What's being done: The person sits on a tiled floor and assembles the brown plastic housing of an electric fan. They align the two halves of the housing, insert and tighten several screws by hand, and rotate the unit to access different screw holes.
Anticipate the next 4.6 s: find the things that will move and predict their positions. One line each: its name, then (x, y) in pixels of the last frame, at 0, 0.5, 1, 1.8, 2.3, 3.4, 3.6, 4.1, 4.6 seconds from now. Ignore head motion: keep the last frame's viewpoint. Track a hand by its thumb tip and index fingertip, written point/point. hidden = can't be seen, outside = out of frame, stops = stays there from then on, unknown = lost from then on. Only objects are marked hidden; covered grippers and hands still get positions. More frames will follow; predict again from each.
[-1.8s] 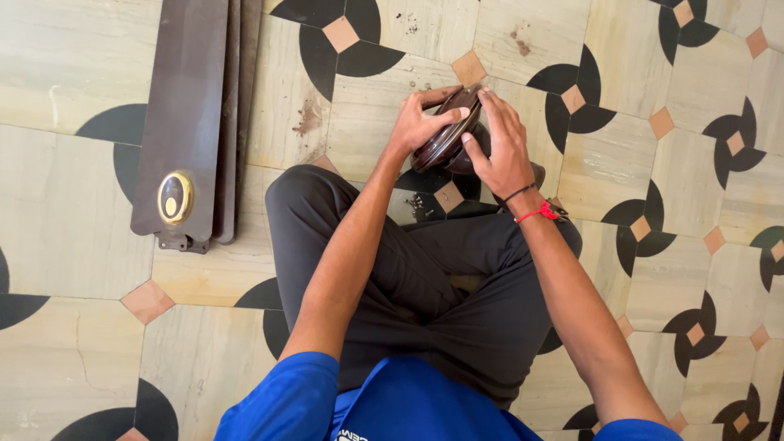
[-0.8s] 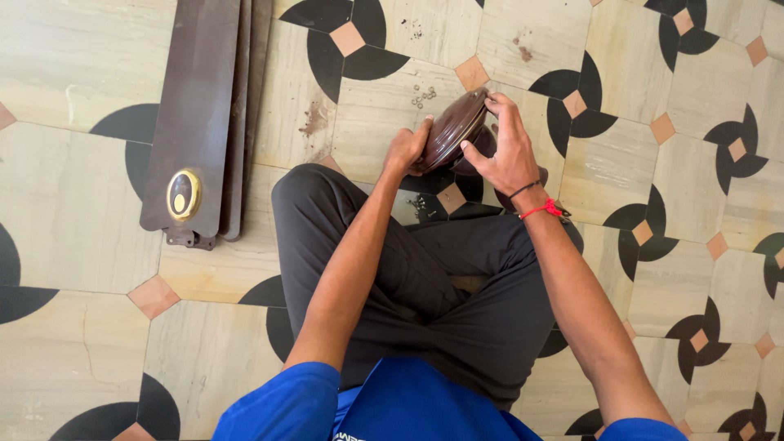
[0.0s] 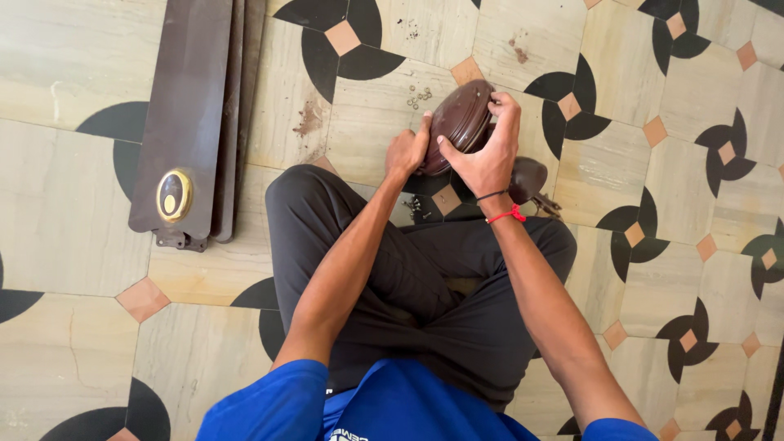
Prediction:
brown ceiling fan motor housing with downrod: (461, 125) (464, 97) (488, 153) (551, 232) (562, 242) (563, 257) (539, 239) (479, 222) (457, 218)
left hand: (429, 110)/(415, 142) (410, 89)/(412, 127) (449, 150)/(409, 153) (518, 240)/(474, 238) (528, 261)/(488, 228) (527, 274)/(470, 222) (488, 245)/(447, 207) (417, 219)/(417, 201) (370, 199)/(406, 194)
right hand: (441, 136)/(491, 96) (429, 127)/(482, 95) (495, 178)/(559, 168) (553, 249)/(608, 237) (568, 258)/(611, 244) (575, 290)/(623, 260) (542, 284)/(621, 255) (480, 268)/(538, 241) (439, 296)/(452, 274)

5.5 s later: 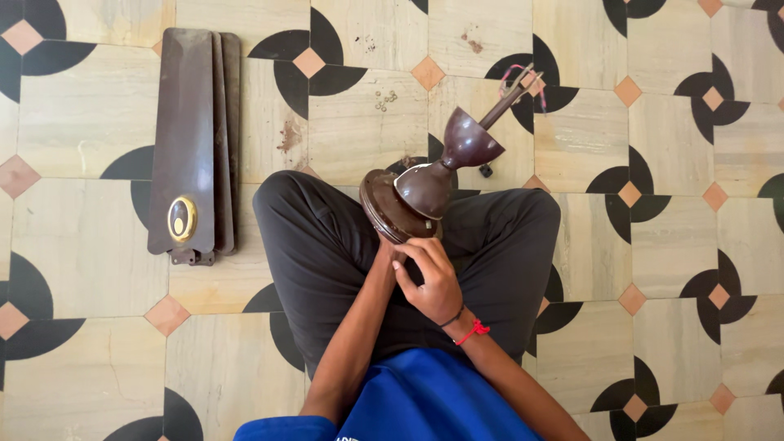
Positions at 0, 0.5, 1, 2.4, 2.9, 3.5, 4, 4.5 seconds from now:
brown ceiling fan motor housing with downrod: (421, 191) (433, 198) (442, 205) (439, 228) (451, 233) (450, 223) (446, 217) (445, 215)
left hand: (378, 194)/(409, 183) (373, 191)/(401, 178) (383, 186)/(413, 190) (390, 194)/(433, 201) (392, 195)/(435, 200) (391, 191)/(420, 200) (377, 191)/(402, 184) (398, 186)/(437, 189)
right hand: (397, 263)/(401, 248) (463, 170)/(456, 162) (465, 163)/(469, 171) (454, 199)/(453, 212) (449, 199)/(447, 216) (484, 225)/(473, 219) (473, 168)/(475, 172) (482, 168)/(486, 192)

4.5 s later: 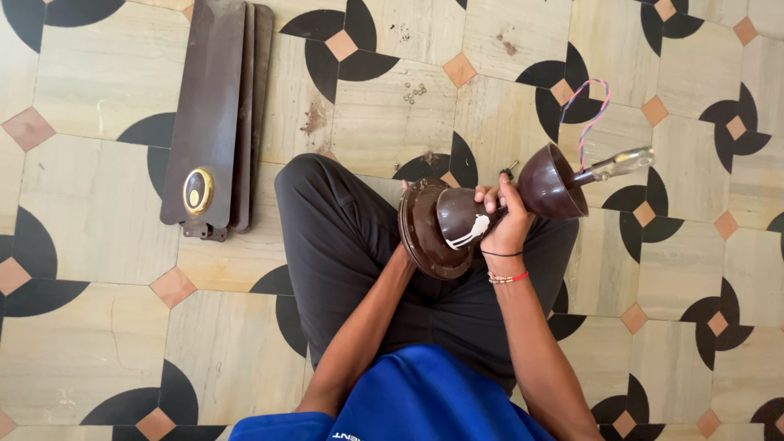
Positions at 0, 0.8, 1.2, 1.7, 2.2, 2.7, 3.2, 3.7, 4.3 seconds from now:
brown ceiling fan motor housing with downrod: (458, 219) (467, 217) (464, 214) (470, 210) (473, 214) (464, 205) (449, 214) (458, 222) (458, 216)
right hand: (505, 178)/(507, 202) (531, 200)/(507, 206) (435, 277)/(430, 189) (458, 290)/(392, 207) (458, 286)/(406, 215) (455, 258)/(396, 252) (458, 311)/(444, 290) (505, 193)/(504, 194) (470, 209)/(487, 177)

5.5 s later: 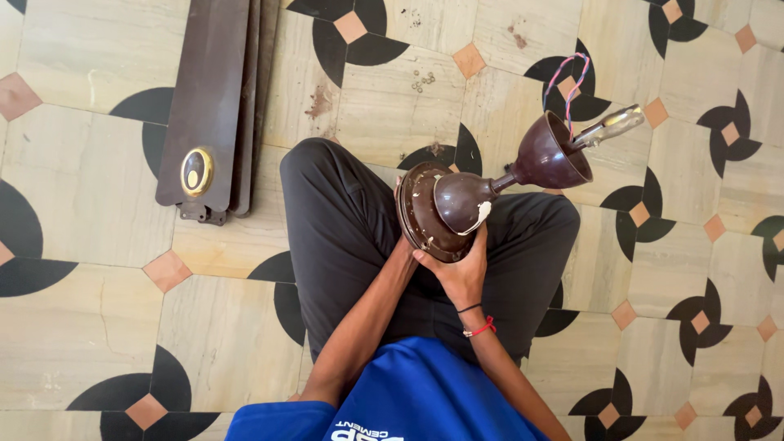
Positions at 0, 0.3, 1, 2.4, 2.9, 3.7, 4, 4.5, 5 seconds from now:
brown ceiling fan motor housing with downrod: (461, 203) (466, 207) (453, 206) (461, 213) (470, 216) (465, 205) (469, 210) (478, 215) (481, 208)
right hand: (415, 252)/(472, 209) (423, 259)/(474, 213) (469, 255)/(499, 219) (511, 165)/(505, 190) (526, 170)/(527, 201) (421, 263)/(474, 204) (426, 265)/(475, 205) (439, 269)/(473, 212) (450, 261)/(469, 217)

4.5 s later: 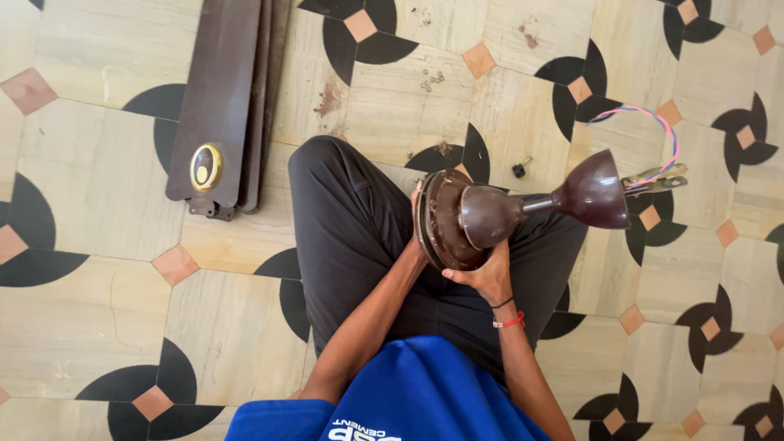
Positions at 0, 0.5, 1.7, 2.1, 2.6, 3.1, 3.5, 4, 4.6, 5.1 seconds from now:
brown ceiling fan motor housing with downrod: (485, 216) (488, 210) (498, 202) (499, 202) (502, 200) (502, 200) (502, 199) (500, 200) (501, 203) (500, 207)
right hand: (444, 270)/(480, 214) (456, 262)/(476, 218) (487, 253)/(486, 219) (494, 251)/(488, 221) (502, 252)/(491, 218) (500, 250)/(490, 219) (497, 247)/(489, 219) (493, 248)/(487, 220) (483, 256)/(492, 211) (473, 260)/(489, 213)

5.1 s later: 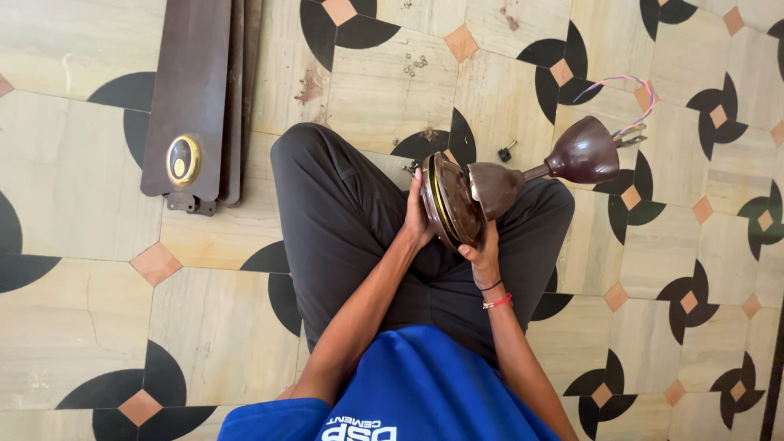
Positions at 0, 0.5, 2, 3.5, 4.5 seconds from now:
brown ceiling fan motor housing with downrod: (488, 192) (483, 191) (468, 193) (481, 182) (483, 189)
right hand: (463, 246)/(476, 198) (456, 244)/(471, 199) (439, 246)/(465, 202) (462, 239)/(471, 192) (459, 236)/(463, 191)

